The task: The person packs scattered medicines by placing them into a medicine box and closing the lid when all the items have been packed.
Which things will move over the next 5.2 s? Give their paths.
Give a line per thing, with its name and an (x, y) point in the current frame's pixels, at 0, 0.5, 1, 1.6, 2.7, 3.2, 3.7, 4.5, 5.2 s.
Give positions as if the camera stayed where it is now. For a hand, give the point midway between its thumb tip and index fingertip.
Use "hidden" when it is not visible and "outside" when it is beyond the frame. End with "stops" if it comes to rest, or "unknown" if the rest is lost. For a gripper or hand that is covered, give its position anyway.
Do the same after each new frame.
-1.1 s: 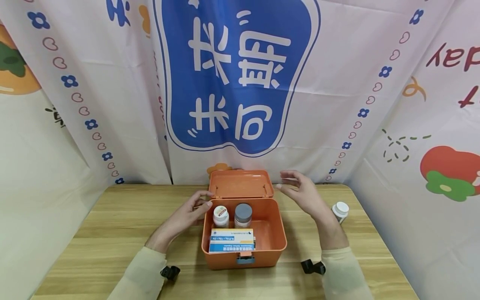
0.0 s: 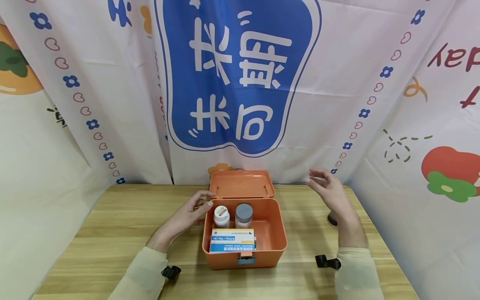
dark medicine bottle with white cap: (333, 218) (333, 218) (333, 218) (333, 218) (337, 215) (338, 214) (335, 213) (330, 209) (325, 200)
right hand: (301, 174) (314, 174) (326, 176) (332, 181) (325, 200) (325, 205) (324, 204) (320, 202) (318, 194)

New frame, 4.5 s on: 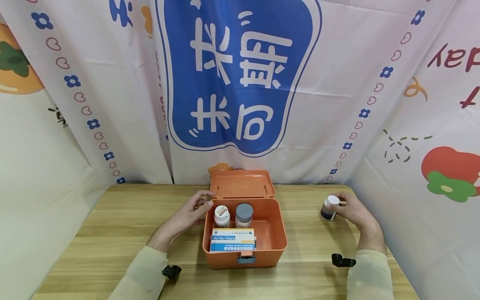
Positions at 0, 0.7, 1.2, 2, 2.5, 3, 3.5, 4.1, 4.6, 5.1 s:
dark medicine bottle with white cap: (330, 208) (325, 200) (318, 193) (302, 186) (293, 185) (283, 189) (273, 196) (268, 202) (265, 208) (263, 211)
right hand: (320, 202) (318, 194) (311, 188) (297, 181) (288, 180) (279, 183) (267, 191) (260, 197) (256, 204) (254, 209)

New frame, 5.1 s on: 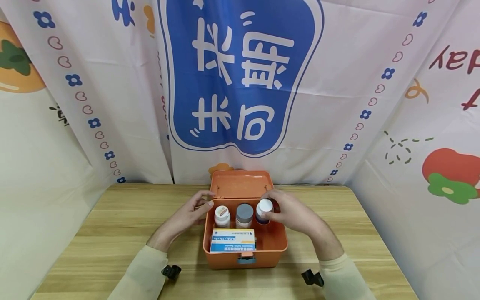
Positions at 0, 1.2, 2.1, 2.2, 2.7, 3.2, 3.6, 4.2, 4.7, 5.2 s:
dark medicine bottle with white cap: (264, 212) (260, 221) stops
right hand: (255, 209) (252, 219) (254, 214) (254, 212) (252, 204) (254, 194) (261, 188) (266, 187) (266, 190) (264, 191)

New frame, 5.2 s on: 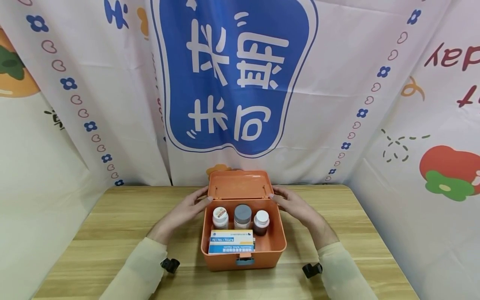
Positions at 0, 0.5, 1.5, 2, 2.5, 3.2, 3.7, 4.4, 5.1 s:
orange medicine box lid: (241, 184) (240, 184) (240, 178) (240, 174) (241, 172) (242, 172) (242, 174) (243, 177) (243, 180)
left hand: (205, 191) (205, 191) (205, 187) (202, 184) (200, 181) (199, 180) stops
right hand: (262, 191) (262, 190) (264, 184) (266, 180) (269, 178) (272, 175) (273, 174) (274, 177) (274, 178)

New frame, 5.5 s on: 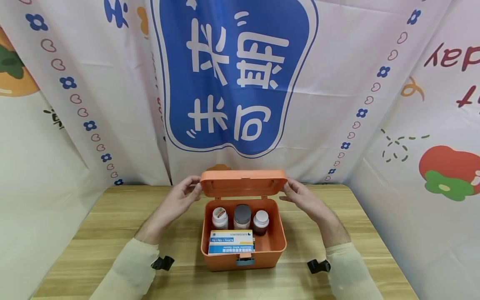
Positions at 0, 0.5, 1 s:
orange medicine box lid: (243, 183) (244, 191) (244, 202)
left hand: (199, 183) (201, 191) (203, 195)
right hand: (271, 181) (269, 191) (269, 197)

